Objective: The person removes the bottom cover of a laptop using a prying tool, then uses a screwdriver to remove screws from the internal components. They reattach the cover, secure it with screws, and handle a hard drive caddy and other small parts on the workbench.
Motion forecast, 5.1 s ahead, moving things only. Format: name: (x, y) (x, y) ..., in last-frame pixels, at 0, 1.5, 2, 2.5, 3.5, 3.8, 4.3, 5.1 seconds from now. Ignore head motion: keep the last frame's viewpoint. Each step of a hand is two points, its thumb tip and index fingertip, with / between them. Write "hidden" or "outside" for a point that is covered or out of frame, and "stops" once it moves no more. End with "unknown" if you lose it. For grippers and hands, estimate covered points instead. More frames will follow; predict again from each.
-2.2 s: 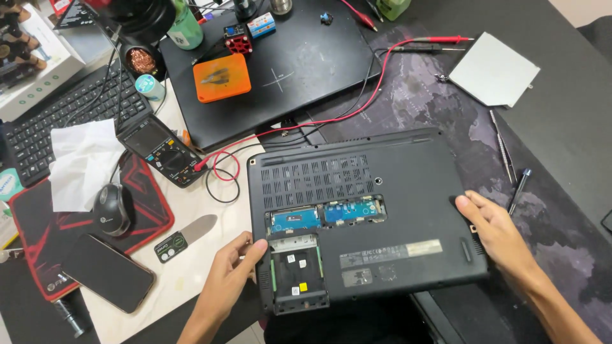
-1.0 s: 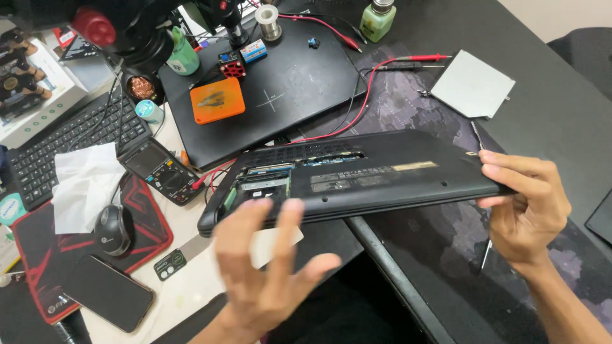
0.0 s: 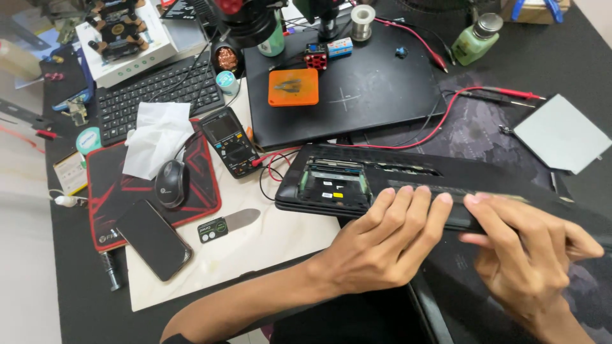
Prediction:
black laptop with open service bay: (421, 186) (413, 197) (423, 211) (410, 206) stops
left hand: (422, 224)/(431, 191) (290, 206)/(294, 191) (287, 233)/(299, 220) (316, 275)/(322, 246) (525, 286)/(579, 253) (559, 264)/outside (553, 260)/outside (570, 266)/(604, 273)
right hand: (466, 222)/(474, 201) (383, 229)/(339, 219) (418, 280)/(386, 246) (408, 280)/(396, 251) outside outside outside outside

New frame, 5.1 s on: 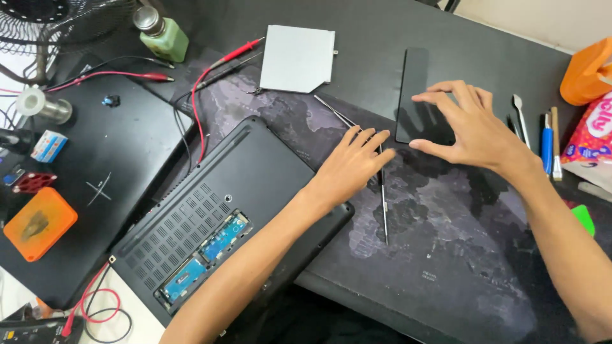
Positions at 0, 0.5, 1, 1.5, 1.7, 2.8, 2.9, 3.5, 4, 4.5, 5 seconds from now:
black screwdriver with blue cap: (383, 191) (383, 191) (383, 191) (383, 191) (383, 191) (383, 191) (383, 191) (383, 176) (354, 105) (230, 107) (239, 105)
black L-shaped cover panel: (426, 117) (397, 127) stops
small metal clump of screws: (256, 92) (248, 105) (239, 121) (244, 162) (248, 169) (242, 170) hidden hidden hidden (242, 169) (242, 169)
left hand: (369, 162)/(385, 151) (261, 94)/(246, 76) (242, 121)/(235, 114) (230, 180)/(231, 156) (235, 184)/(229, 171) (238, 181)/(228, 172) (241, 178)/(233, 174) (244, 170)/(249, 161) (235, 174)/(235, 171) (214, 169)/(214, 161) (198, 164)/(201, 157)
right hand: (415, 149)/(417, 101) (301, 104)/(291, 82) (279, 104)/(265, 79) (250, 160)/(238, 149) (244, 175)/(238, 162) (245, 167)/(247, 162) (246, 168)/(247, 165) (375, 170)/(395, 145) (362, 128)/(355, 92) (241, 94)/(239, 76) (256, 87)/(259, 78)

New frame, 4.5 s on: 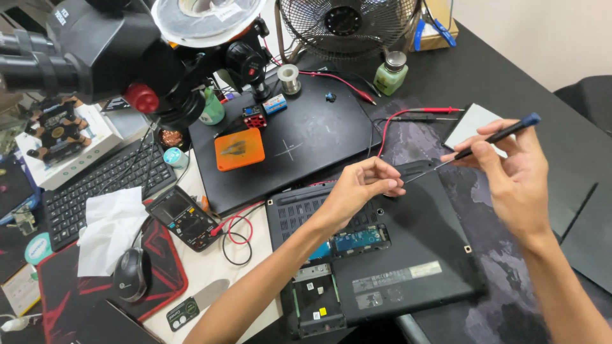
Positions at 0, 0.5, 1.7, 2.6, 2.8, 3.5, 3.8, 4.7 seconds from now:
black laptop with open service bay: (375, 250) (375, 250) (375, 250) (375, 250) (375, 250) (342, 245) (335, 247) (327, 253)
black screwdriver with blue cap: (473, 150) (467, 150) (465, 151) (461, 153) (456, 156) (256, 173) (247, 173) (233, 182)
left hand: (394, 183)/(396, 177) (381, 173)/(384, 169) (383, 173)/(387, 171) (385, 178)/(387, 175) (381, 181)/(382, 175) (256, 210)/(243, 191) (258, 213)/(246, 193) (263, 210)/(261, 204)
right hand: (478, 144)/(484, 131) (485, 145)/(490, 139) (484, 146)/(489, 140) (476, 149)/(482, 145) (470, 154)/(483, 133) (276, 167)/(281, 141) (265, 169)/(267, 145) (245, 179)/(239, 158)

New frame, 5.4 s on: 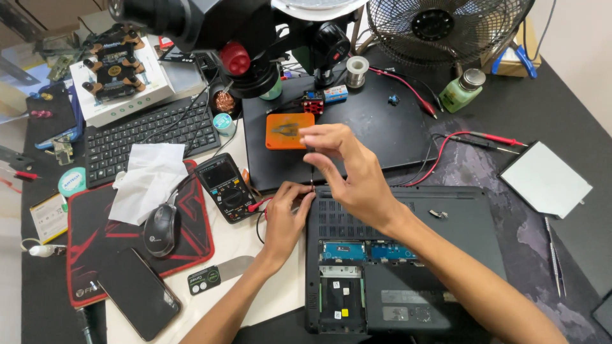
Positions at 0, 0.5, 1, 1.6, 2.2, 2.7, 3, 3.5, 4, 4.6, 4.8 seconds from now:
black screwdriver with blue cap: (312, 166) (311, 165) (310, 164) (315, 163) (312, 168) (318, 164) (314, 166) (316, 164) (317, 167) (326, 166) (330, 167)
left hand: (313, 194)/(311, 188) (312, 194)/(311, 188) (312, 194)/(311, 187) (314, 192)/(312, 184) (314, 194)/(311, 185) (314, 195)/(310, 183) (318, 197)/(310, 182) (319, 198)/(311, 184) (322, 199)/(307, 180) (337, 203)/(306, 176) (333, 199)/(312, 180)
right hand: (311, 157)/(316, 138) (310, 159)/(314, 138) (311, 158)/(312, 140) (311, 158)/(320, 139) (305, 168)/(310, 149) (324, 156)/(329, 140) (317, 157)/(320, 139) (310, 162)/(322, 143) (322, 164)/(325, 143) (330, 170)/(339, 142) (334, 169)/(346, 141)

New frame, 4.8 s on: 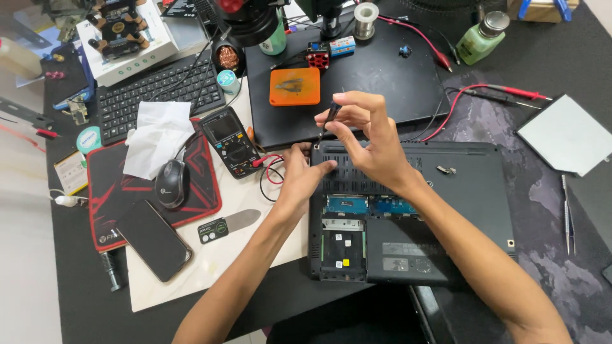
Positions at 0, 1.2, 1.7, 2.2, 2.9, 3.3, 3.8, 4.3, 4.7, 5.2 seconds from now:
black laptop with open service bay: (411, 213) (401, 205) (407, 210) (408, 210) (413, 214) (421, 211) stops
black screwdriver with blue cap: (326, 124) (320, 120) (316, 121) (326, 109) (521, 164) (514, 175) (483, 171) (473, 168) (502, 167) (503, 172)
small metal clump of screws: (447, 170) (447, 170) (447, 170) (447, 170) (447, 170) (452, 164) (431, 161) (431, 161) (427, 166) (429, 166)
left hand: (335, 163)/(314, 145) (321, 155)/(325, 147) (322, 157)/(326, 147) (324, 156)/(328, 147) (328, 155)/(314, 151) (386, 160)/(375, 139) (445, 169)/(437, 158) (441, 165)/(439, 160) (438, 174)/(439, 164) (457, 169)/(457, 157)
right hand: (331, 126)/(342, 94) (322, 120)/(338, 100) (324, 113)/(329, 94) (334, 103)/(343, 75) (482, 160)/(485, 140) (468, 172)/(463, 156) (461, 174)/(458, 158) (454, 170)/(457, 158) (470, 160)/(468, 144) (469, 165)/(468, 149)

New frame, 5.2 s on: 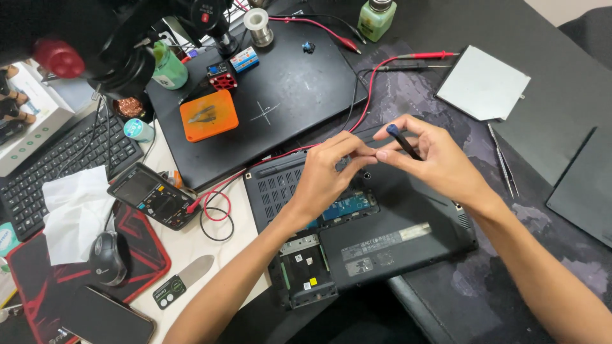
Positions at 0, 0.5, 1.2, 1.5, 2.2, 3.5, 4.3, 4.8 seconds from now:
black screwdriver with blue cap: (413, 153) (428, 125) (431, 134) (445, 137) (486, 68) (463, 79) (463, 77) (460, 70)
left hand: (373, 163)/(369, 151) (351, 148)/(345, 140) (355, 151)/(352, 142) (375, 158)/(372, 149) (417, 141)/(410, 112) (421, 141)/(417, 116) (440, 116)/(427, 90) (458, 79)/(454, 66)
right hand: (381, 156)/(378, 140) (433, 128)/(441, 110) (435, 135)/(458, 121) (453, 138)/(462, 121) (494, 66)/(538, 35) (472, 65)/(508, 43) (462, 63)/(491, 42) (457, 64)/(483, 42)

